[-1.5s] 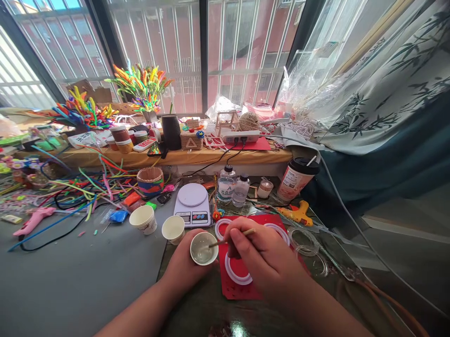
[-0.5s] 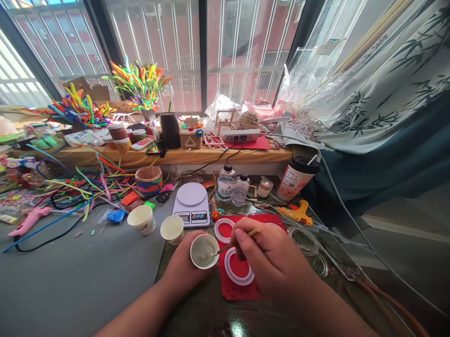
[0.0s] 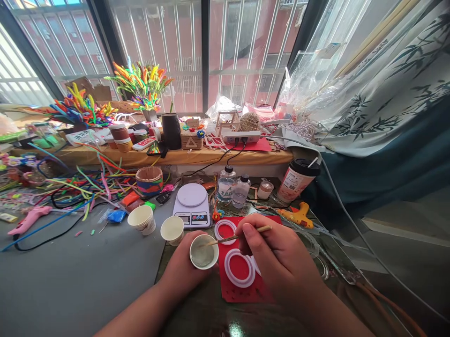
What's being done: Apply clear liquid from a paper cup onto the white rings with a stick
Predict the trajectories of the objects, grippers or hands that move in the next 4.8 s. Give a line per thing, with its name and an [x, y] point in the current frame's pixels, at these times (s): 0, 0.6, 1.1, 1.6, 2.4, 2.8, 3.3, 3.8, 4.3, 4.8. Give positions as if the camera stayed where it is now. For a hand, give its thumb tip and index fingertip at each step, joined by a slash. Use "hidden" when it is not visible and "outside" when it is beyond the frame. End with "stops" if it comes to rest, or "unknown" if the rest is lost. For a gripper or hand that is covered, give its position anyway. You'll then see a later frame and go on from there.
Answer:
empty paper cup: [141, 217] [141, 217] [141, 217] [141, 217] [141, 220] [143, 218] [140, 217] [141, 261] [158, 300] [173, 272]
white printed paper cup: [146, 227] [146, 227] [146, 227] [146, 227] [146, 231] [146, 229] [155, 216] [156, 210] stops
left hand: [214, 262]/[209, 239] [215, 264]/[208, 239] [211, 256]/[200, 229] [213, 263]/[199, 231] [137, 225]/[140, 219] [131, 229]/[131, 235] [125, 226]/[126, 234] [117, 279]/[127, 282] [161, 333]/[154, 258] [183, 290]/[176, 256]
right hand: [244, 226]/[239, 248] [252, 239]/[241, 233] [231, 250]/[231, 240] unknown

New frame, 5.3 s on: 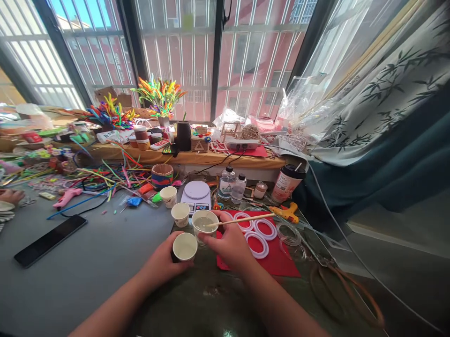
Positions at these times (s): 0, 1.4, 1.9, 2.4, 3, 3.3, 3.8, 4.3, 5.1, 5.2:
paper cup with clear liquid: [205, 223] [186, 247] [188, 246] [210, 227] [209, 224] [208, 224] [209, 226] stops
wooden stirring stick: [239, 220] [212, 255] [220, 256] [231, 217] [231, 212] [228, 213] [231, 209] [229, 215] [233, 215] [233, 215]
empty paper cup: [185, 247] [176, 255] [179, 253] [200, 232] [200, 230] [199, 230] [200, 230] stops
left hand: [190, 261]/[189, 238] [190, 264]/[191, 240] [194, 260]/[191, 235] [215, 238]/[212, 216] [213, 234]/[211, 217] [213, 234]/[210, 217] [213, 235]/[210, 216] [215, 238]/[210, 217] stops
right hand: [199, 235]/[202, 215] [183, 260]/[187, 235] [201, 251]/[202, 235] [229, 205]/[229, 221] [229, 203]/[229, 218] [228, 204]/[226, 218] [229, 203]/[226, 218] [224, 207]/[226, 224] unknown

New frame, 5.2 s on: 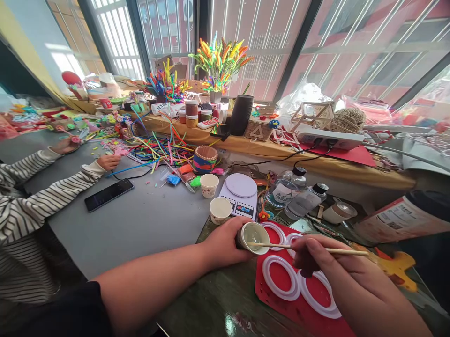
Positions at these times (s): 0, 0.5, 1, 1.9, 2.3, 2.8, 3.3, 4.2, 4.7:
wooden stirring stick: [309, 249] [316, 245] [301, 250] [304, 248] [307, 249] [318, 246] [304, 255] [313, 251] [316, 257]

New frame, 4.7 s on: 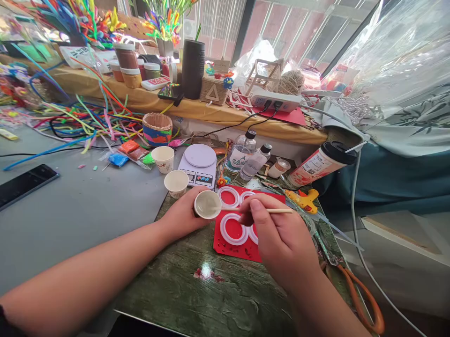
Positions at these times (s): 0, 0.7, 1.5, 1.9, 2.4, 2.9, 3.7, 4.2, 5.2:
wooden stirring stick: [253, 210] [246, 207] [247, 208] [254, 205] [246, 203] [256, 205] stops
left hand: [213, 216]/[213, 198] [211, 215]/[213, 198] [211, 213]/[212, 196] [212, 215]/[212, 196] [210, 214]/[208, 189] [213, 215]/[212, 196] stops

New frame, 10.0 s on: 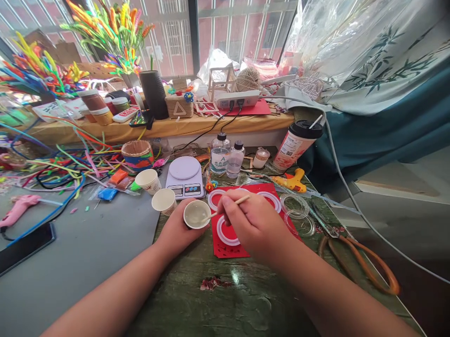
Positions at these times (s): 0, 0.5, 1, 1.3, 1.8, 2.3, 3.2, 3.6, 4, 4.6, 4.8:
wooden stirring stick: [225, 210] [227, 205] [231, 202] [227, 194] [238, 190] [238, 198] [226, 200] [223, 201] [227, 213] [234, 207] [235, 205]
left hand: [206, 223]/[203, 207] [206, 223]/[203, 208] [205, 223]/[202, 207] [204, 222]/[200, 204] [203, 221]/[195, 202] [204, 222]/[198, 204] [203, 223]/[201, 208] [206, 226]/[205, 211] [203, 227]/[203, 211] [206, 227]/[203, 209] [205, 225]/[200, 205]
right hand: [220, 199]/[222, 220] [220, 200]/[220, 219] [229, 192]/[225, 210] [234, 175]/[233, 192] [248, 174]/[244, 192] [238, 185]/[236, 205] [232, 179]/[229, 198] [223, 188]/[225, 191] [232, 200]/[230, 209] [240, 199]/[240, 202] [255, 193]/[254, 196]

